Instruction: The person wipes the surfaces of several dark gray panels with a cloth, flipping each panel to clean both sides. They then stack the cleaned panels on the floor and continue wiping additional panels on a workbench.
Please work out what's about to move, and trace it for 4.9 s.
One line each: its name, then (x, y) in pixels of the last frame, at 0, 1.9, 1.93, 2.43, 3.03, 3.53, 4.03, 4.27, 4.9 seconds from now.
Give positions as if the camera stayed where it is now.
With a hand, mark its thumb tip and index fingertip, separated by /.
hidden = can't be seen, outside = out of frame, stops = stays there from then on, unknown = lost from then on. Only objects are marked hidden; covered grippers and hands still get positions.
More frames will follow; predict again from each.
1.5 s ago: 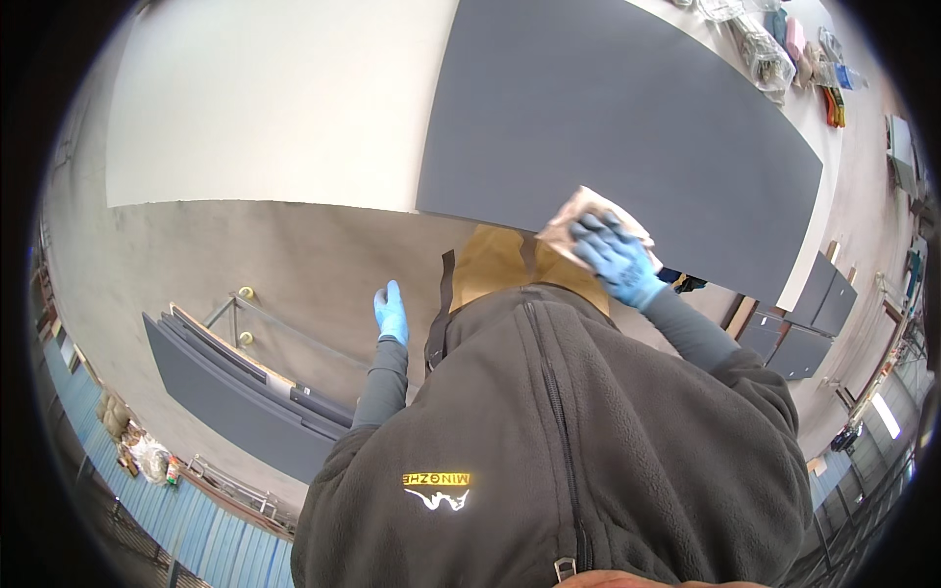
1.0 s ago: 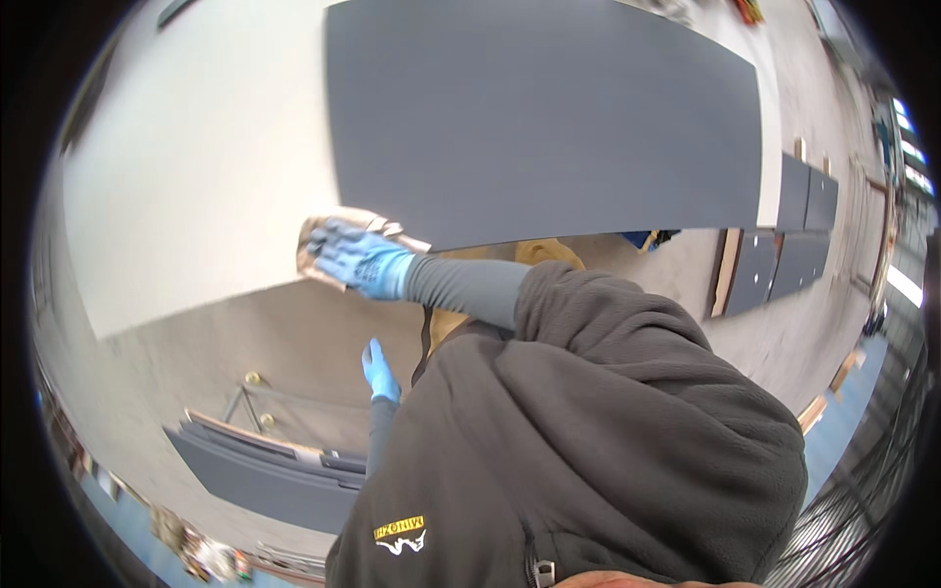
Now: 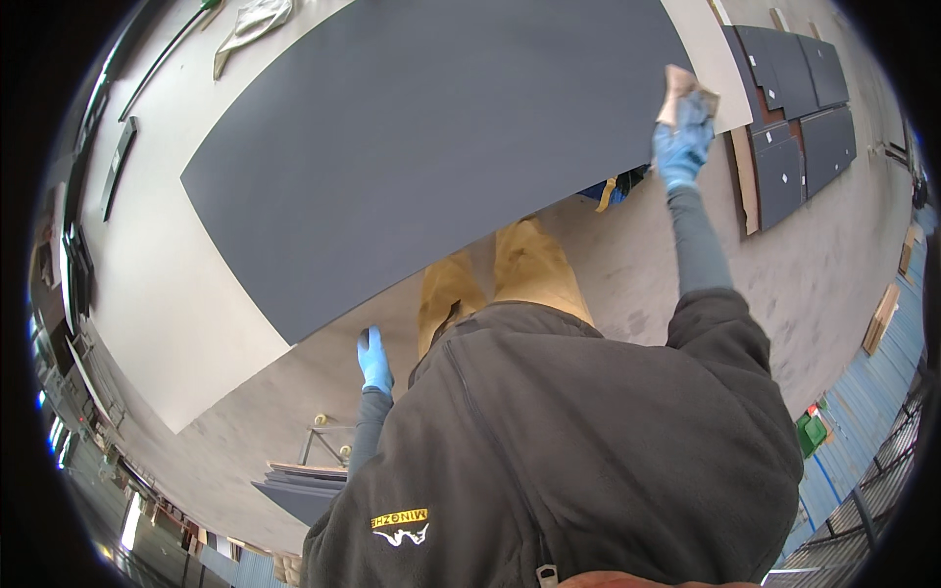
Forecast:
beige wiping cloth: (685, 100) (458, 193) (458, 193) (458, 193) (620, 122) (473, 162) (329, 268) (566, 131) (439, 84)
left hand: (372, 326)/(372, 326) (382, 315)/(381, 317) (381, 315)/(381, 317) (383, 313)/(380, 313) (387, 314)/(382, 314) (384, 332)/(384, 332) (381, 350)/(378, 349) (393, 321)/(388, 321) (387, 337)/(382, 335)
right hand: (662, 114)/(685, 93) (592, 170)/(595, 175) (592, 170)/(595, 175) (577, 159)/(586, 155) (600, 121)/(625, 89) (441, 194)/(457, 135) (310, 301)/(294, 275) (552, 128)/(564, 96) (400, 93)/(414, 42)

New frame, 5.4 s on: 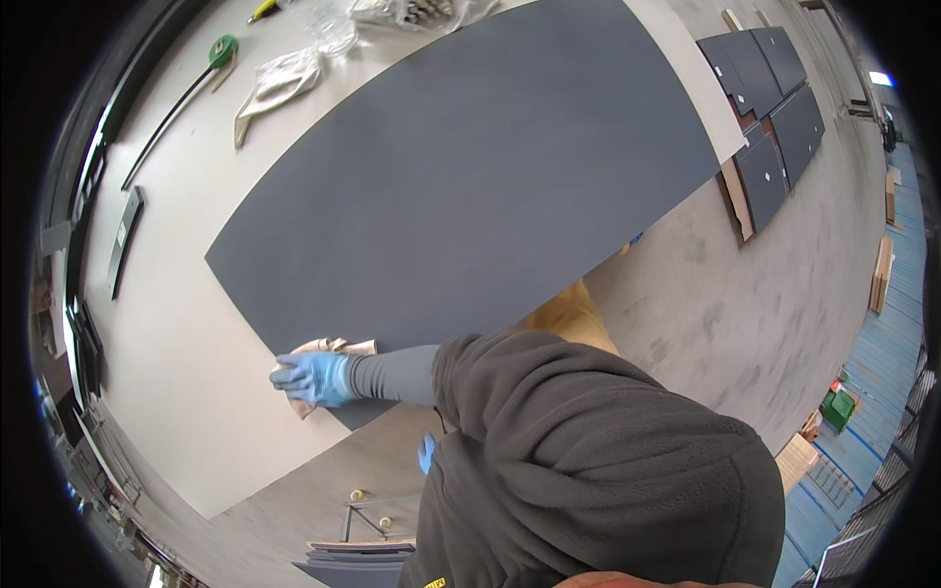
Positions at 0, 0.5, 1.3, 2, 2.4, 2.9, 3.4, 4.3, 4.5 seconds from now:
beige wiping cloth: (321, 370) (650, 112) (585, 10) (699, 157) (690, 118) (677, 74) (755, 215) (753, 92) (700, 53)
large dark gray panel: (463, 198) (463, 198) (457, 206) (479, 208) (483, 202) (487, 199) (461, 182) stops
left hand: (429, 432)/(430, 432) (453, 366)/(451, 370) (451, 378)/(451, 384) (456, 370)/(456, 378) (459, 378)/(466, 384) (482, 357)/(484, 366) (533, 323)/(521, 340) (725, 207)/(703, 212) (624, 211)/(611, 214)
right hand: (328, 403)/(286, 391) (644, 99)/(654, 72) (578, 2)/outside (708, 146)/(705, 124) outside (684, 85)/(670, 74) (767, 203)/(764, 192) (761, 99)/(759, 81) (714, 57)/(707, 36)

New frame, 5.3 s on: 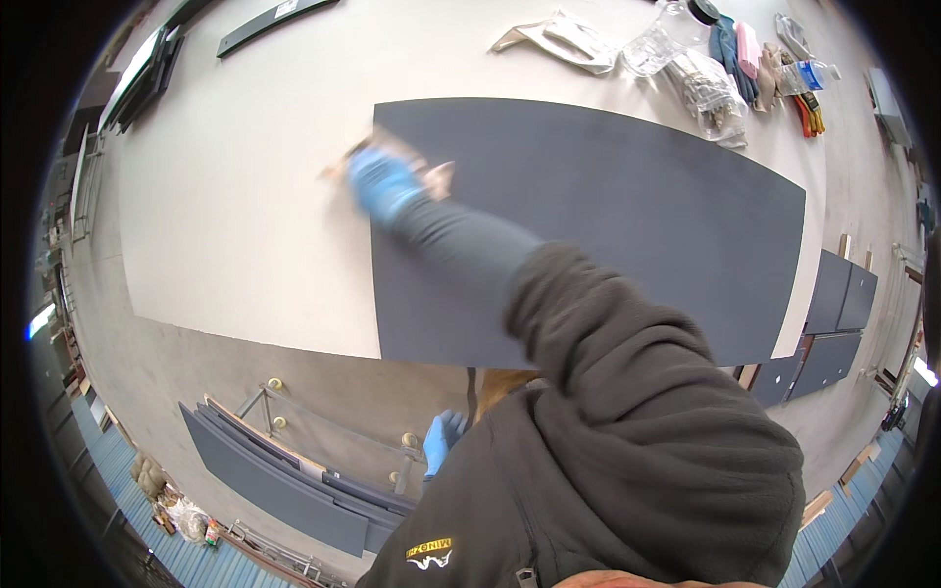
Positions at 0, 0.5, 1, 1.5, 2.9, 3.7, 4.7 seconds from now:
beige wiping cloth: (385, 165) (478, 124) (399, 308) (303, 191) (340, 418) (837, 240) (810, 247)
large dark gray panel: (603, 228) (603, 228) (603, 228) (603, 228) (603, 228) (596, 235) (578, 242)
left hand: (438, 420)/(449, 414) (444, 397)/(454, 393) (466, 363)/(474, 353) (462, 377)/(470, 365) (446, 396)/(436, 394) (498, 364)/(526, 351) (524, 363)/(553, 334)
right hand: (347, 200)/(363, 179) (477, 98)/(472, 82) (384, 338)/(382, 323) (318, 191)/(301, 178) (328, 404)/(312, 390) (830, 247)/(842, 241) (700, 161)/(715, 161)

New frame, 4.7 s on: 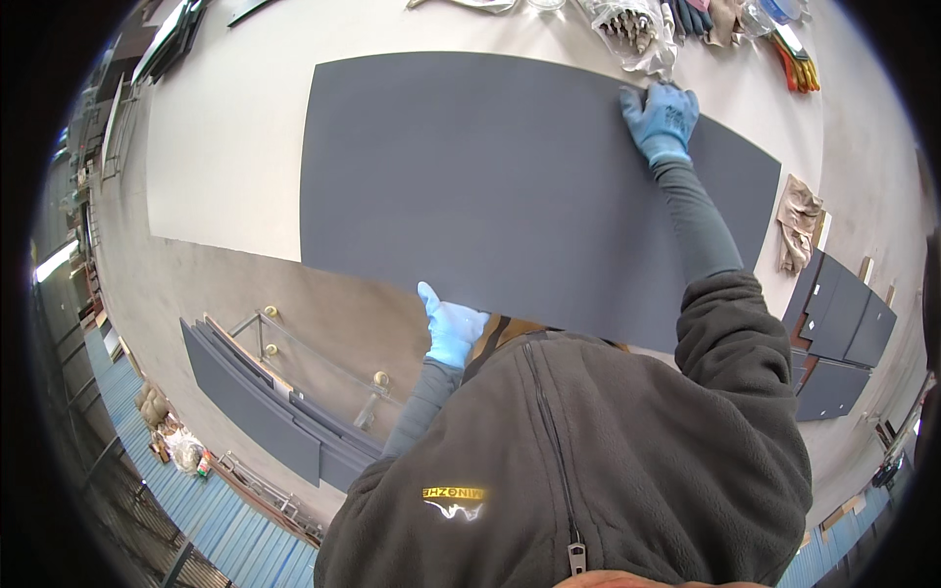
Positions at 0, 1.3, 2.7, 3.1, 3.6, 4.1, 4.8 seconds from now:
beige wiping cloth: (797, 223) (797, 223) (797, 223) (797, 223) (797, 223) (794, 226) (730, 184)
large dark gray panel: (529, 188) (478, 116) (461, 122) (484, 130) (500, 165) (533, 183) (523, 176)
left hand: (419, 282)/(462, 263) (350, 282)/(340, 244) (412, 264)/(463, 244) (425, 258)/(471, 252) (431, 254)/(471, 265) (424, 255)/(459, 276) (401, 240)/(387, 261)
right hand: (624, 91)/(650, 95) (550, 267)/(558, 232) (413, 72)/(530, 40) (493, 2)/(547, 13) (523, 57)/(534, 54) (778, 180)/(802, 176) (718, 188)/(743, 179)

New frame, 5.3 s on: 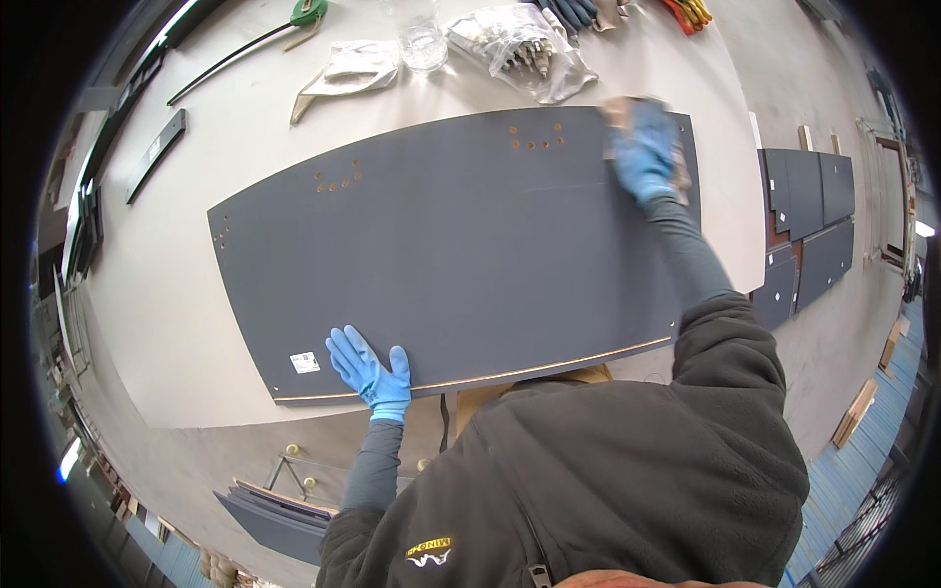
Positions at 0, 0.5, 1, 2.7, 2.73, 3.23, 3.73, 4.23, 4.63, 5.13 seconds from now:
beige wiping cloth: (641, 135) (469, 171) (648, 190) (613, 182) (617, 183) (676, 226) (636, 284) (676, 287) (670, 272) (678, 237)
right hand: (615, 127)/(630, 108) (435, 192)/(426, 160) (629, 180)/(652, 148) (592, 176)/(611, 141) (599, 177)/(617, 144) (658, 223)/(674, 202) (618, 289)/(642, 271) (668, 291)/(694, 277) (660, 271)/(685, 245) (676, 248)/(696, 219)

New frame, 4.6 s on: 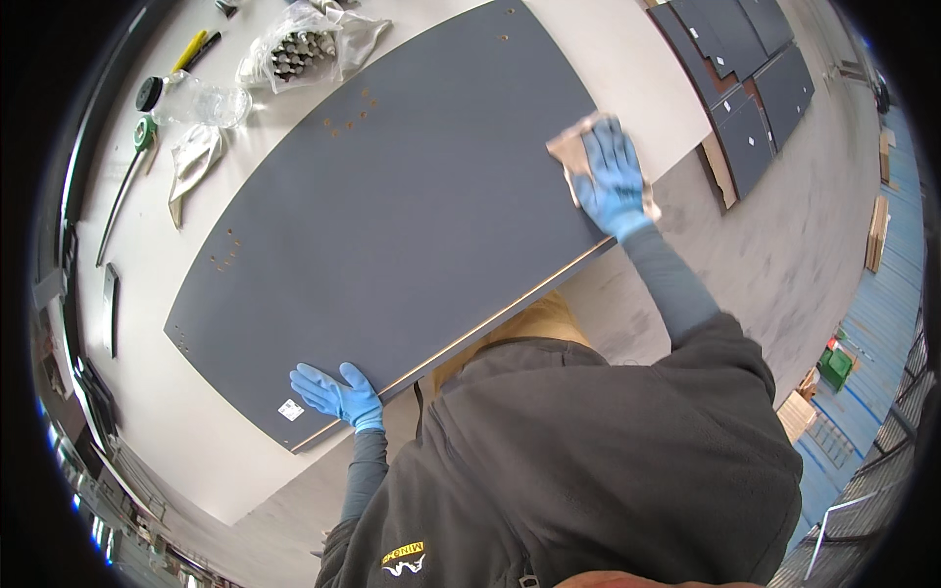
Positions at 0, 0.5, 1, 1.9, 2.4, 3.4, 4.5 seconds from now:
beige wiping cloth: (595, 162) (583, 122) (458, 304) (430, 318) (298, 435) (301, 509) (461, 205)
left hand: (345, 363)/(298, 365) (344, 363)/(297, 367) (337, 354)/(291, 359) (317, 395)/(288, 381) (302, 504)/(297, 495) (336, 490)/(319, 483) (300, 435)/(280, 433)
right hand: (573, 166)/(587, 126) (575, 134)/(580, 93) (440, 331)/(430, 293) (404, 334)/(417, 288) (298, 454)/(280, 449) (283, 501)/(281, 495) (427, 201)/(434, 177)

